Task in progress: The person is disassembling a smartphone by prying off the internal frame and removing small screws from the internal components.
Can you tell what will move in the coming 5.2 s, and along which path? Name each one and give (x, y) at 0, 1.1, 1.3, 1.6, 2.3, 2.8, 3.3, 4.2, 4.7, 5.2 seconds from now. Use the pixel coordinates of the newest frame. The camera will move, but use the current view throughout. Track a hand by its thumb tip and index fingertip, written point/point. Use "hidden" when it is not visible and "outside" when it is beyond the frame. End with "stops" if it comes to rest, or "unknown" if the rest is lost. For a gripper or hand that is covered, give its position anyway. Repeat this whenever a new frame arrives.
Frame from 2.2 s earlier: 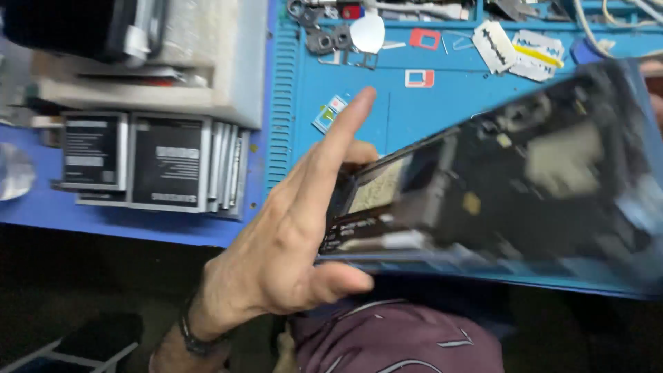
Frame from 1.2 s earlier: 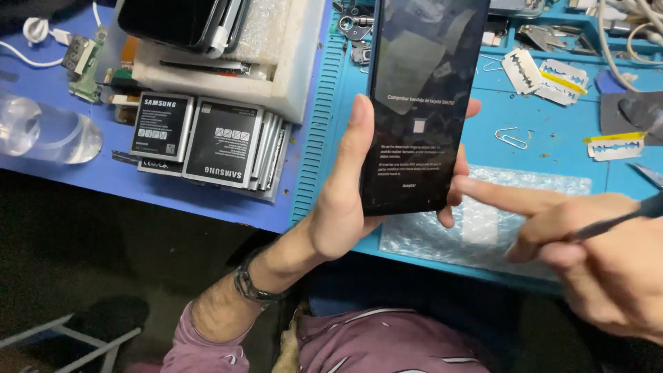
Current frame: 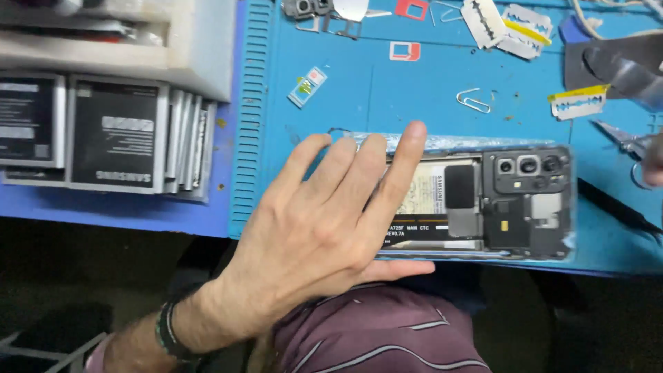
smartphone with back cover removed: (448, 203) (413, 195) (413, 195) (404, 191) (417, 202) stops
thin metal pry tool: hidden (508, 177) (513, 181) (524, 183) (511, 182) (514, 182) (516, 181) (512, 183) stops
left hand: (449, 272)/(416, 131) (434, 248)/(387, 157) (433, 252)/(386, 154) (422, 223)/(384, 157) (424, 275)/(388, 153) (422, 278)/(389, 152) (420, 286)/(386, 152) (420, 279)/(384, 151) stops
right hand: (651, 144)/(605, 103) (557, 163)/(525, 172) (547, 169)/(525, 176) (552, 177)/(540, 171) (544, 169)/(528, 176) (554, 174)/(530, 175) (553, 171)/(531, 175) (543, 183)/(524, 178) (538, 180)/(524, 175) (541, 165)/(526, 172)

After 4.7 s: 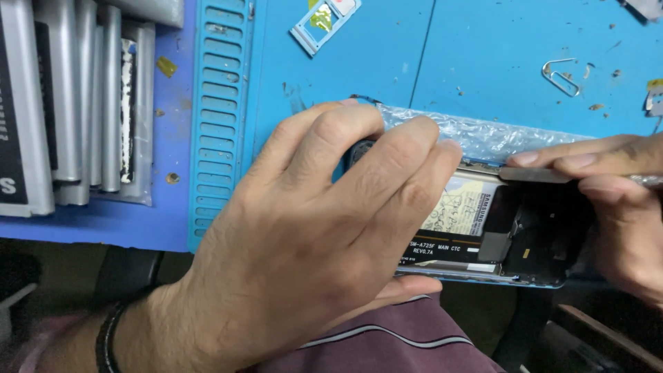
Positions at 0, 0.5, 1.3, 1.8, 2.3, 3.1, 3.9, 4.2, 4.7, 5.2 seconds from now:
left hand: (448, 294)/(444, 139) (443, 296)/(442, 140) (462, 296)/(443, 141) (451, 295)/(442, 140) (449, 298)/(446, 139) (444, 302)/(447, 141) stops
right hand: (595, 181)/(572, 169) (608, 163)/(577, 166) (621, 162)/(580, 167) (604, 176)/(565, 166) (609, 160)/(573, 166) (590, 168)/(568, 164) (608, 155)/(575, 167) (588, 173)/(570, 170) (605, 163)/(577, 169) (613, 167)/(579, 170)

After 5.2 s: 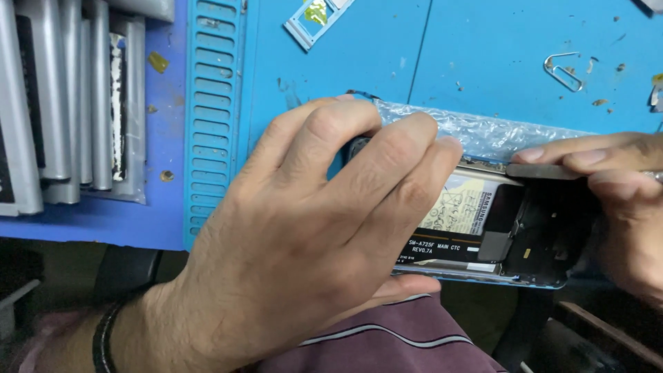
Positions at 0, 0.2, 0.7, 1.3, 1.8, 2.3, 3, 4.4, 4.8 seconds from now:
thin metal pry tool: (558, 172) (553, 174) (545, 175) (546, 173) (540, 176) (547, 174) (578, 174) (540, 240) (561, 213)
left hand: (442, 300)/(440, 140) (454, 294)/(440, 140) (443, 310)/(440, 140) (457, 299)/(442, 140) (449, 301)/(440, 142) (444, 302)/(440, 142) (446, 302)/(439, 142) (429, 297)/(443, 157) (427, 306)/(440, 158)
right hand: (613, 165)/(579, 168) (595, 175)/(568, 170) (576, 179)/(560, 171) (581, 171)/(557, 173) (573, 166)/(558, 175) (600, 160)/(565, 172) (659, 185)/(601, 161) (521, 167)/(524, 140) (613, 103)/(615, 119)

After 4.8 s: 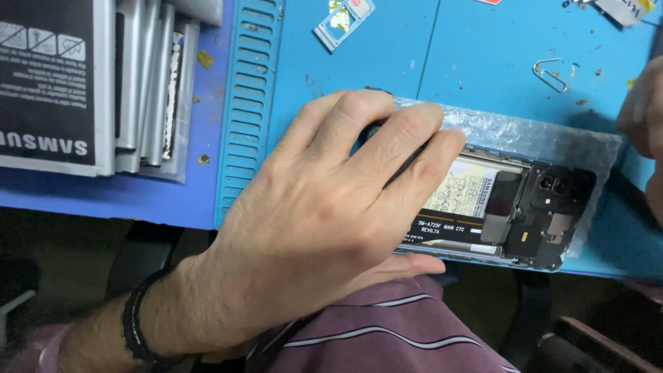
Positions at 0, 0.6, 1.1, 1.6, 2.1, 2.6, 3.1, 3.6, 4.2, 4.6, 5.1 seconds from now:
smartphone with back cover removed: (473, 197) (483, 200) (507, 183) (480, 172) (468, 171) (466, 177) (469, 180) (469, 178) (477, 180) (470, 179) (471, 180)
thin metal pry tool: (554, 199) (571, 181) (581, 171) (558, 189) (562, 191) (569, 183) (564, 178) (563, 177) (569, 178) (555, 175) (551, 166)
left hand: (434, 284)/(447, 135) (459, 289)/(486, 113) (461, 262)/(439, 102) (434, 239)/(413, 99) (419, 229)/(393, 95) (417, 231)/(390, 94) (415, 239)/(388, 95) (414, 244)/(385, 101) stops

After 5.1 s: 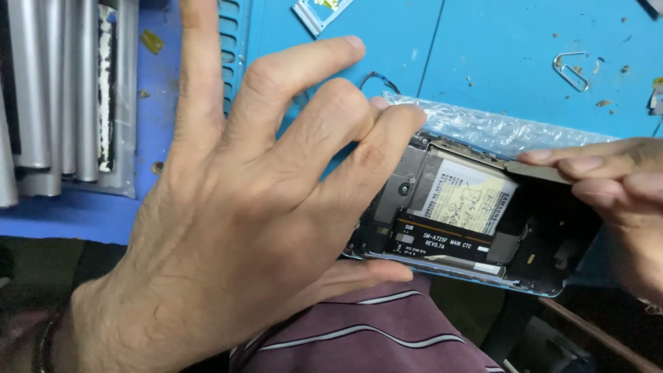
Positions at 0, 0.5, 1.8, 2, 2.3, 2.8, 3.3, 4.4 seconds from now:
thin metal pry tool: (555, 175) (549, 176) (544, 180) (542, 179) (542, 176) (541, 176) (545, 175) (567, 180)
right hand: (608, 183)/(616, 178) (606, 187)/(608, 181) (602, 197)/(593, 188) (601, 205)/(610, 189) (637, 233)/(619, 197) (614, 212)/(617, 199) (611, 211)/(617, 192) (623, 185)/(604, 174)

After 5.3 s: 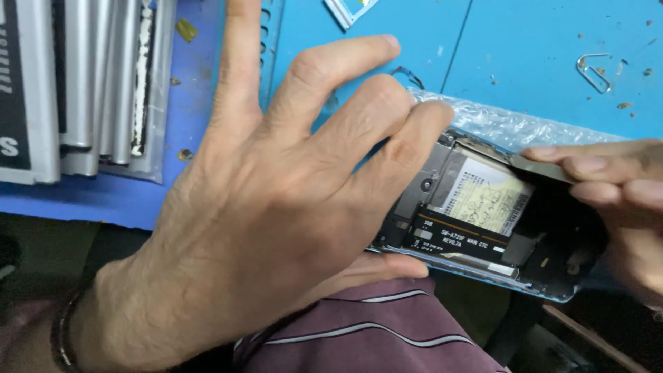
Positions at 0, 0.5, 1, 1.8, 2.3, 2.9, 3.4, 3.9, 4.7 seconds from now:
smartphone with back cover removed: (495, 210) (492, 211) (494, 218) (499, 227) (505, 229) (509, 228) (510, 227) (517, 220) (501, 205)
thin metal pry tool: (557, 173) (554, 172) (658, 115) (497, 207) (658, 98) (477, 233) hidden hidden (568, 183)
left hand: (411, 278)/(412, 111) (408, 276)/(408, 108) (410, 284)/(415, 113) (424, 288)/(426, 108) (442, 291)/(427, 108) (440, 287)/(433, 107) (442, 290)/(435, 110) (475, 292)/(425, 107) (423, 297)/(385, 132)
right hand: (631, 209)/(630, 186) (606, 183)/(618, 181) (604, 114)/(562, 92) (543, 137)/(533, 139) (606, 105)/(622, 152) (530, 172)/(516, 147) (626, 112)/(635, 114) unknown

